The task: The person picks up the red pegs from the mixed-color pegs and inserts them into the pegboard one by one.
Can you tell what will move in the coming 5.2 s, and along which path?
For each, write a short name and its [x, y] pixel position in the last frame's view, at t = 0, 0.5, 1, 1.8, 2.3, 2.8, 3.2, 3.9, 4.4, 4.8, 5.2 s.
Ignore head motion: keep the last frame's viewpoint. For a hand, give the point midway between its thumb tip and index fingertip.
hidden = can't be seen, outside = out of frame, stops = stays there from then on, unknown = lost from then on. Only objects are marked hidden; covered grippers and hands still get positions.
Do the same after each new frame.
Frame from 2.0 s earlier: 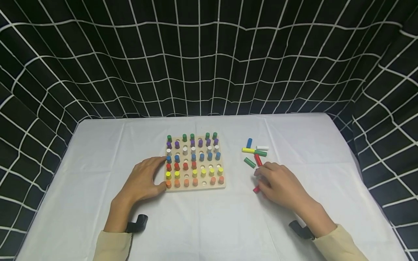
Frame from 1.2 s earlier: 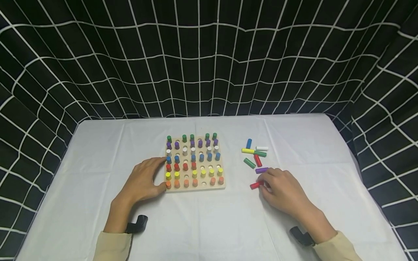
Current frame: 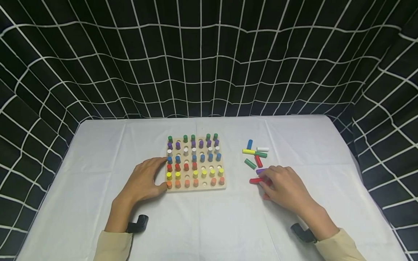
red peg: [256, 181] [255, 179] [249, 176] [225, 165] hidden hidden hidden hidden [203, 166] stops
right hand: [265, 175] [262, 173] [255, 170] [232, 161] [218, 160] [212, 160] [210, 161] [210, 162] [219, 160] [234, 158] [248, 158]

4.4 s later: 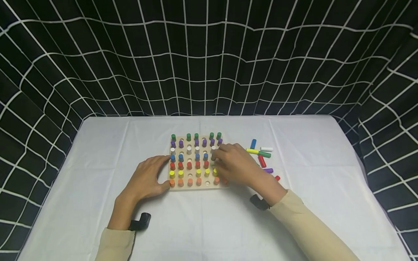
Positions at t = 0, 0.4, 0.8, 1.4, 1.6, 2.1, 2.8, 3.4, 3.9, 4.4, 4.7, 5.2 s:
red peg: [262, 161] hidden hidden hidden [262, 161] [262, 161] [263, 162] [267, 162] [267, 160] [258, 159] [250, 160] [234, 160]
right hand: [223, 160] [238, 158] [251, 158] [264, 161] [266, 160] [269, 160] [272, 161] [273, 160] [271, 158] [263, 156] [255, 156] [240, 157]

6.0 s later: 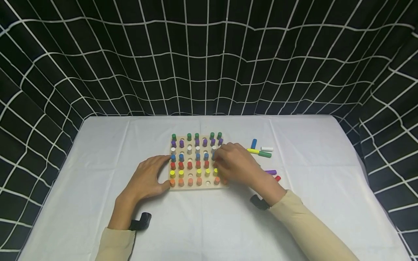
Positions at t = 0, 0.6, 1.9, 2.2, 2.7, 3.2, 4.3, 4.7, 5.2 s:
right hand: [223, 159] [221, 160] [250, 162] [260, 164] [272, 170] [278, 175] [281, 176] [282, 174] [276, 171]

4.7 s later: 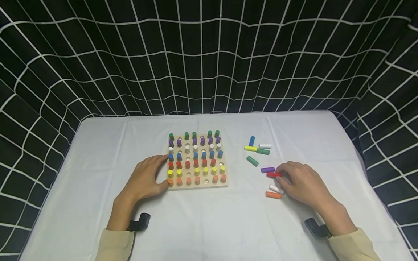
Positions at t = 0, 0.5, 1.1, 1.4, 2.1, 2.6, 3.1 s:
red peg: [274, 175] [272, 172] [252, 167] [242, 165] [224, 161] hidden hidden
right hand: [280, 171] [274, 168] [255, 163] [247, 161] [231, 157] [227, 158] unknown

